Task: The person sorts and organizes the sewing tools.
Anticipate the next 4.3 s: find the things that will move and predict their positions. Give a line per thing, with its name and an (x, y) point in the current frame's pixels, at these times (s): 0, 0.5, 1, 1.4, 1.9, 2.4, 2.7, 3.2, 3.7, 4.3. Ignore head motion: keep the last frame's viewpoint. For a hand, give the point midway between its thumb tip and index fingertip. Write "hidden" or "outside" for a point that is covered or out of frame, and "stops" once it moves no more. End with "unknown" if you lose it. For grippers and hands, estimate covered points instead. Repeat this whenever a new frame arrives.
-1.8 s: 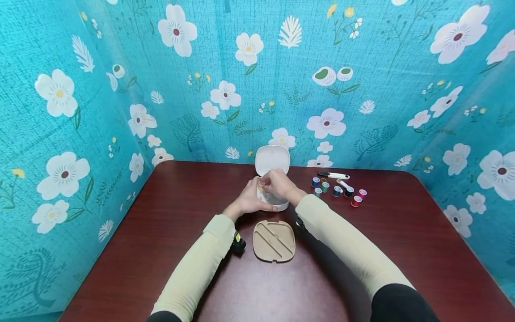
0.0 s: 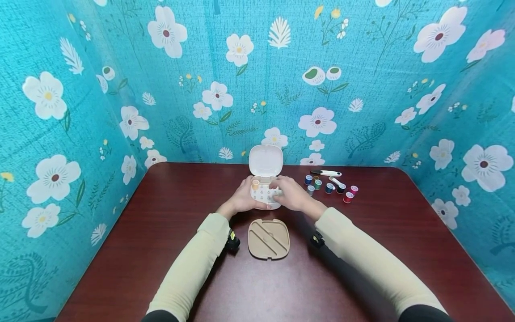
right hand: (275, 192) (283, 195) (287, 198) (292, 201) (311, 198) (320, 193) (318, 187) (316, 187) (315, 187) (308, 187)

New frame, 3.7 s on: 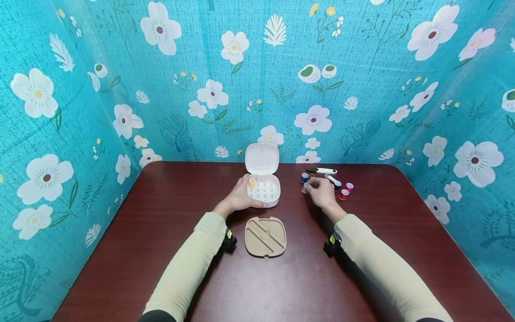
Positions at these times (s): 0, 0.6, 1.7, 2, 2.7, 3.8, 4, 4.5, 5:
gray thread spool: (305, 188) (298, 188) (284, 188) (282, 186) (273, 182) (265, 178) (264, 179) (261, 180) (259, 182)
right hand: (311, 185) (304, 185) (291, 184) (288, 183) (278, 178) (268, 175) (267, 176) (265, 178) (263, 180)

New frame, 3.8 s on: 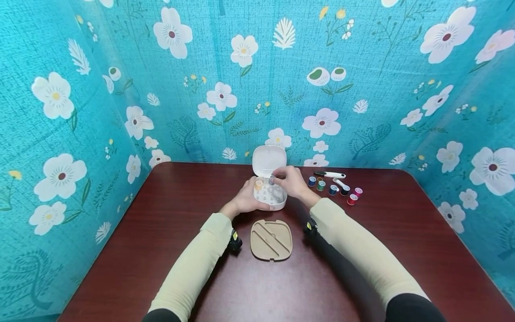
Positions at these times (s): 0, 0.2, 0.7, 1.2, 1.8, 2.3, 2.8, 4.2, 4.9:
right hand: (275, 178) (274, 179) (272, 181) (270, 182) (268, 183) (268, 183) (267, 185) (275, 190) (283, 192)

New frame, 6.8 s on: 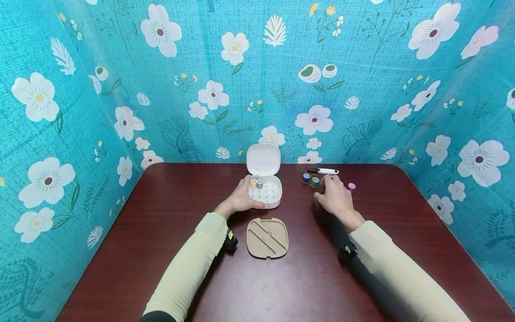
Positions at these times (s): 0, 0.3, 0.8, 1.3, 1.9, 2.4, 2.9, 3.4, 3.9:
dark teal thread spool: (327, 186) (327, 186) (327, 186) (325, 187) (323, 188) (317, 190) (312, 189) (304, 189) (296, 188)
right hand: (323, 190) (329, 186) (329, 183) (330, 181) (328, 184) (324, 185) (319, 184) (310, 185) (302, 183)

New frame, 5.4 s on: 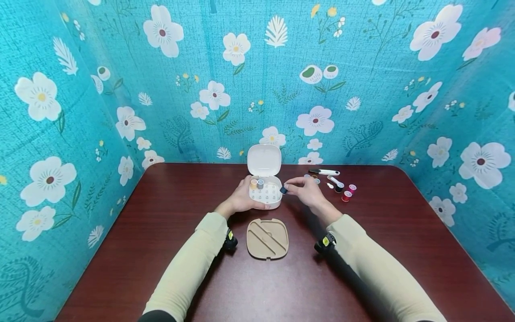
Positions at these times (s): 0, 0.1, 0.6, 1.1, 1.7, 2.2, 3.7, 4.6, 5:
dark teal thread spool: (283, 190) (282, 189) (277, 186) (273, 185) (271, 184) stops
right hand: (290, 185) (288, 184) (283, 182) (279, 180) (274, 179) (273, 180) (271, 181) stops

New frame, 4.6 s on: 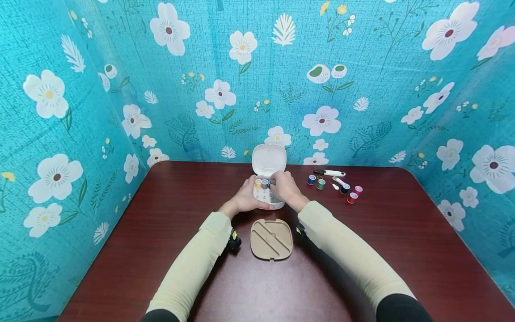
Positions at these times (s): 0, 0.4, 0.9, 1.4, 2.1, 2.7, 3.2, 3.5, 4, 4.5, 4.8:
right hand: (274, 184) (274, 185) (277, 182) (279, 185) (287, 189) (296, 194) (310, 193) (318, 192) (328, 185) (327, 181) (327, 180)

